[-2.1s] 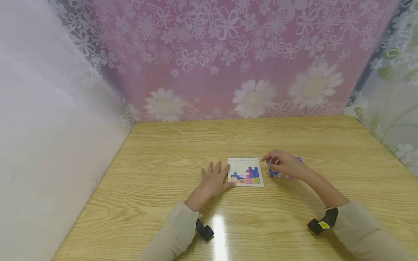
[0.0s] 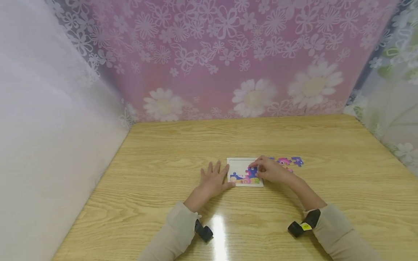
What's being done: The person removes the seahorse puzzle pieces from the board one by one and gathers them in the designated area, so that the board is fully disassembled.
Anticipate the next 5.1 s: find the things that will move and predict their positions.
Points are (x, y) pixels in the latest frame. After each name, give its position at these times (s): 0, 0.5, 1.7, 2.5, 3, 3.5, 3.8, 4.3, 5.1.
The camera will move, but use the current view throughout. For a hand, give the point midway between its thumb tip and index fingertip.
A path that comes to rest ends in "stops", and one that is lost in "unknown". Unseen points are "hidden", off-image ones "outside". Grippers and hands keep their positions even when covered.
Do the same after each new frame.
blue puzzle piece with pink tabs: (252, 173) (252, 172) (252, 171) (259, 167) (271, 164) (284, 164) (291, 165) (300, 167) (304, 172)
right hand: (257, 170) (257, 170) (258, 167) (264, 163) (277, 162) (290, 162) (297, 162) (305, 164) (308, 169)

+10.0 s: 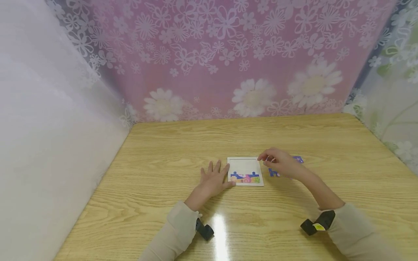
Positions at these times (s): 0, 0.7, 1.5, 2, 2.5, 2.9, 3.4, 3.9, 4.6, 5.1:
right hand: (266, 161) (243, 169) (239, 175) (240, 176) (240, 176) (241, 175) (241, 174) (241, 173) stops

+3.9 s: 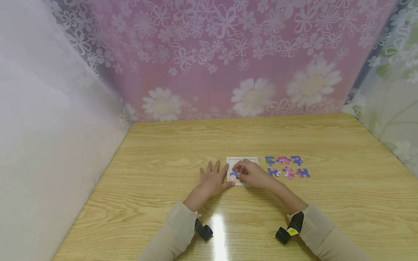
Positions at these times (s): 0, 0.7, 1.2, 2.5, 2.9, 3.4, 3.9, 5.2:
blue and peach corner puzzle piece: (234, 176) (234, 175) (235, 175) (266, 173) (275, 177) (279, 185) stops
right hand: (240, 173) (240, 172) (240, 171) (271, 169) (280, 174) (283, 180) stops

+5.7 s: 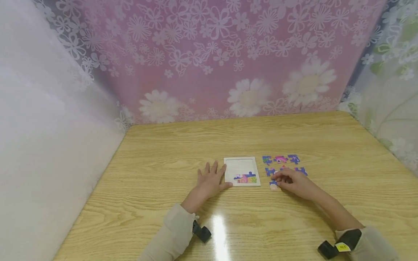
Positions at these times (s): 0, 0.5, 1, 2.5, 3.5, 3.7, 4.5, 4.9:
right hand: (278, 181) (279, 181) (279, 179) (247, 172) (246, 177) stops

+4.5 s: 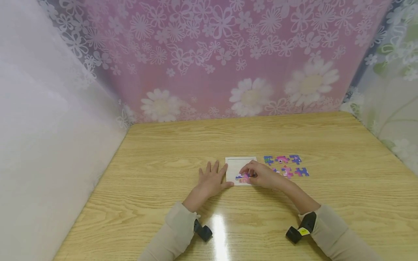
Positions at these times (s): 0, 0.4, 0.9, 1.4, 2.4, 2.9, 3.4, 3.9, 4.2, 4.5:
pink and blue edge puzzle piece: (243, 178) (243, 178) (243, 178) (243, 178) (262, 174) (275, 175) (288, 179) (293, 185) stops
right hand: (248, 177) (248, 177) (247, 176) (247, 174) (266, 170) (279, 171) (292, 174) (298, 178) (297, 179) (296, 181)

